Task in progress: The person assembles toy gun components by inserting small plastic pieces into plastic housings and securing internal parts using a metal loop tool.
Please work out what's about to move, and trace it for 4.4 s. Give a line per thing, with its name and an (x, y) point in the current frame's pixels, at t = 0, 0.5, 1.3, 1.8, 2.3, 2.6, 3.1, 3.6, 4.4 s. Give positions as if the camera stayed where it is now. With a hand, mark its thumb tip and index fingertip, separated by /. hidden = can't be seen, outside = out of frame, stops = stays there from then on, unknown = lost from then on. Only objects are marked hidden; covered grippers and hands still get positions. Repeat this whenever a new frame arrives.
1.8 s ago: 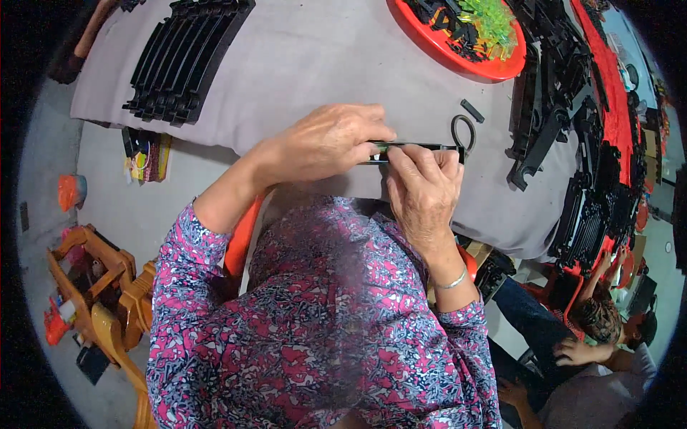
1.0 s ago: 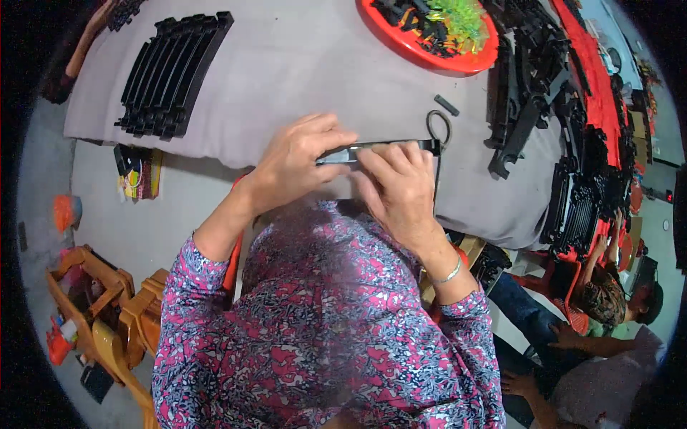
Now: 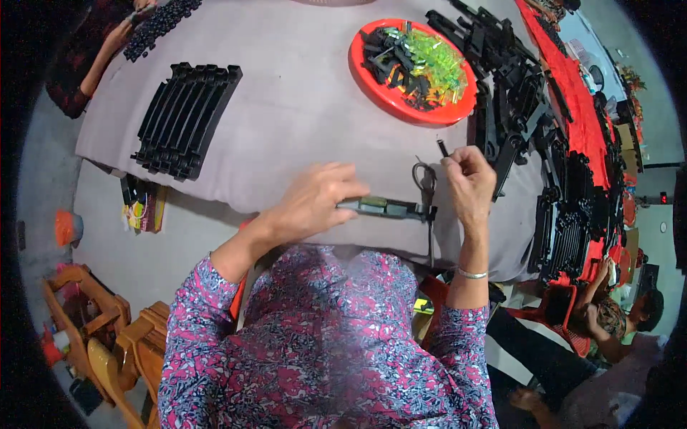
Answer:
long black plastic housing: (360, 205) (355, 197) (355, 193) (368, 200) (376, 199) (378, 200) (377, 200) (368, 202) (368, 200)
small black plastic insert: (443, 149) (398, 201) (370, 195) (378, 195) (384, 197) (386, 197) (381, 198) hidden hidden
left hand: (347, 213)/(357, 190) (352, 209)/(359, 184) (360, 206)/(362, 186) (365, 195)/(365, 187) (370, 195)/(362, 187) (370, 196)/(360, 188) (369, 196)/(361, 189) (358, 196)/(357, 187) (357, 192)/(358, 187)
right hand: (450, 160)/(450, 164) (410, 208)/(412, 209) (384, 199)/(388, 194) (389, 197)/(397, 194) (400, 193)/(406, 193) (403, 204)/(407, 196) (383, 217)/(384, 203) (377, 215)/(379, 200) (376, 215)/(376, 198)

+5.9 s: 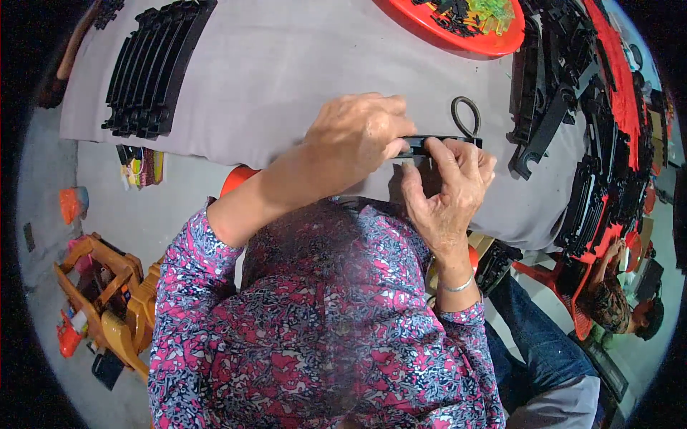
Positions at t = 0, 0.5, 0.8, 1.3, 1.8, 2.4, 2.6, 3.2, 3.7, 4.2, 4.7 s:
long black plastic housing: (408, 147) (412, 146) (408, 143) (404, 140) (406, 144) (407, 144) (405, 140) (384, 141) stops
left hand: (399, 143)/(402, 127) (401, 143)/(403, 130) (400, 136)/(401, 125) (403, 136)/(408, 122) (399, 138)/(410, 123) (402, 141)/(416, 127) (404, 137)/(416, 122) (373, 134)/(384, 115) (376, 137)/(380, 123) (372, 136)/(378, 123) (367, 133)/(376, 121)
right hand: (408, 169)/(428, 144) (412, 168)/(431, 140) (413, 165)/(419, 143) (416, 164)/(416, 141) (414, 166)/(421, 141) (412, 174)/(418, 143) (412, 168)/(415, 139) (410, 161)/(414, 140) (399, 163)/(396, 142) (397, 165)/(395, 147) (394, 163)/(393, 150)

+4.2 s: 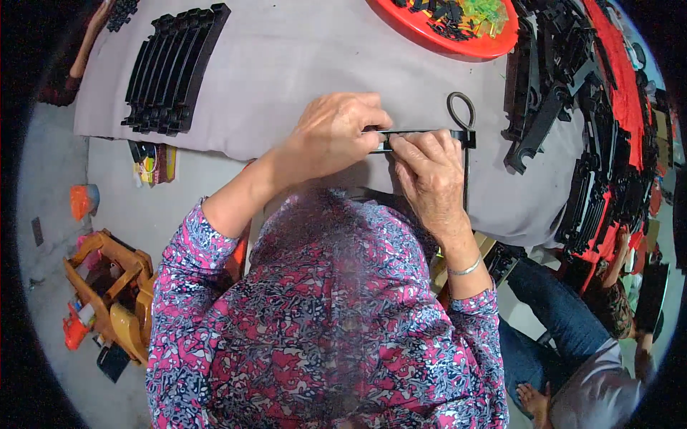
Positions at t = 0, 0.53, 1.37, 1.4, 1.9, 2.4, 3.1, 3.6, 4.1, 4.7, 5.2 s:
long black plastic housing: (384, 143) (383, 142) (384, 134) (384, 133) (385, 133) (383, 129) (382, 129) (384, 132) (385, 137) stops
metal loop tool: (467, 153) (467, 153) (467, 153) (467, 153) (467, 148) (469, 142) (471, 139) (465, 19) (470, 31) (439, 8) (458, 27)
left hand: (374, 134)/(379, 123) (369, 131)/(378, 120) (376, 128)/(382, 113) (376, 127)/(382, 112) (373, 140)/(381, 109) (365, 138)/(378, 111) (365, 140)/(377, 117) (370, 142)/(377, 121) (374, 146)/(381, 123) (372, 151)/(378, 128) (373, 151)/(379, 129)
right hand: (398, 161)/(395, 144) (395, 159)/(393, 147) (396, 152)/(394, 144) (396, 152)/(394, 143) (473, 153)/(481, 144) (470, 146)/(477, 144) (476, 149)/(481, 148) (470, 35)/(466, 24) (467, 35)/(469, 34) (439, 17)/(442, 18) (460, 32)/(459, 27)

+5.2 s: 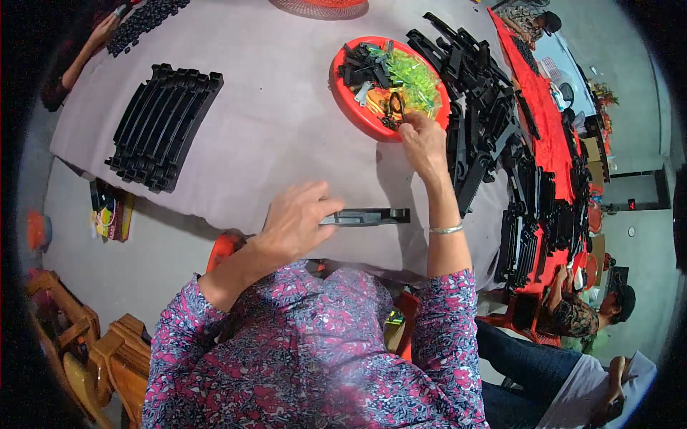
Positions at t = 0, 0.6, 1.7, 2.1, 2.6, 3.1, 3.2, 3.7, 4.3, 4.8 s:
long black plastic housing: (339, 218) (339, 216) (336, 202) (326, 205) (335, 215) (335, 216) (335, 216) (336, 220) (333, 215) (342, 214)
metal loop tool: (400, 118) (382, 85) (433, 248) (437, 244) (437, 202) (414, 196) (412, 196) (389, 199) (418, 199) (419, 201)
left hand: (330, 228)/(335, 209) (333, 227)/(341, 207) (316, 217)/(321, 192) (314, 216)/(318, 194) (332, 227)/(340, 200) (335, 227)/(339, 205) (336, 227)/(340, 205) (334, 228)/(340, 209) (333, 229)/(341, 200) (330, 230)/(337, 217)
right hand: (402, 123)/(401, 117) (387, 93)/(385, 93) (425, 252)/(420, 245) (446, 241)/(420, 260) (494, 182)/(450, 210) (437, 172)/(415, 205) (431, 176)/(411, 208) (377, 186)/(383, 213) (443, 175)/(416, 206) (438, 180)/(414, 210)

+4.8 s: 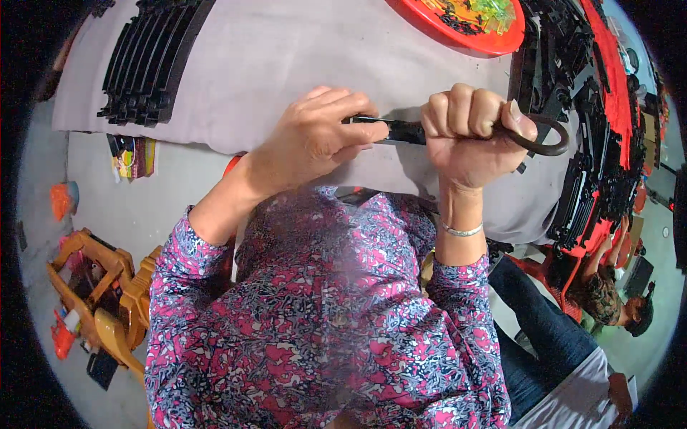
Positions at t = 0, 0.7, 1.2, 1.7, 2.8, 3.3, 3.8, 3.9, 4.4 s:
long black plastic housing: (384, 130) (385, 134) (388, 131) (384, 129) (411, 135) (408, 137) (405, 131) (410, 133) (413, 131)
metal loop tool: (492, 128) (477, 130) (486, 120) (514, 135) (505, 132) (491, 125) (541, 133) (521, 135) (509, 130)
left hand: (368, 150)/(378, 133) (357, 153)/(383, 139) (361, 146)/(377, 135) (362, 142)/(368, 130) (384, 147)/(396, 136) (378, 149)/(391, 138) (380, 143)/(393, 135) (382, 143)/(398, 133) (384, 142)/(405, 130)
right hand: (521, 105)/(481, 138) (486, 107)/(462, 145) (516, 96)/(477, 129) (560, 121)/(520, 145) (554, 119)/(508, 138) (536, 109)/(494, 131) (601, 130)/(546, 141) (580, 128)/(523, 138) (557, 120)/(504, 135)

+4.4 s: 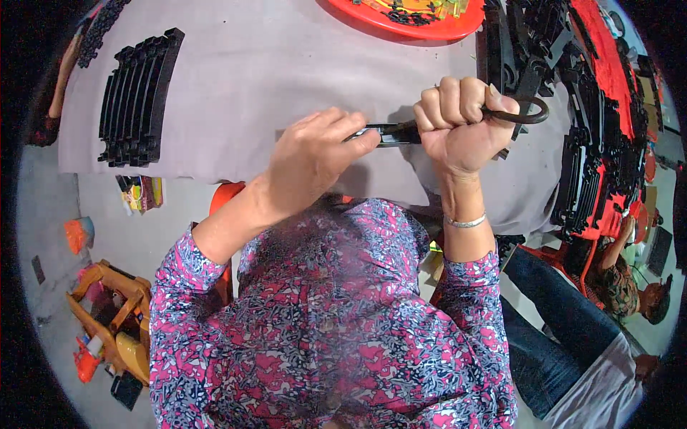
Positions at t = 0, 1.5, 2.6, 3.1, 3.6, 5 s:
long black plastic housing: (380, 134) (339, 128) (366, 145) stops
metal loop tool: (474, 114) (363, 176) (463, 126) (454, 127) stops
left hand: (353, 150)/(371, 134) (323, 117)/(342, 101) (338, 158)/(361, 130) (339, 154)/(360, 132) stops
right hand: (525, 92)/(473, 121) (368, 166)/(352, 171) (516, 87)/(485, 134) (501, 86)/(473, 132) (485, 95)/(457, 136) (489, 95)/(455, 131)

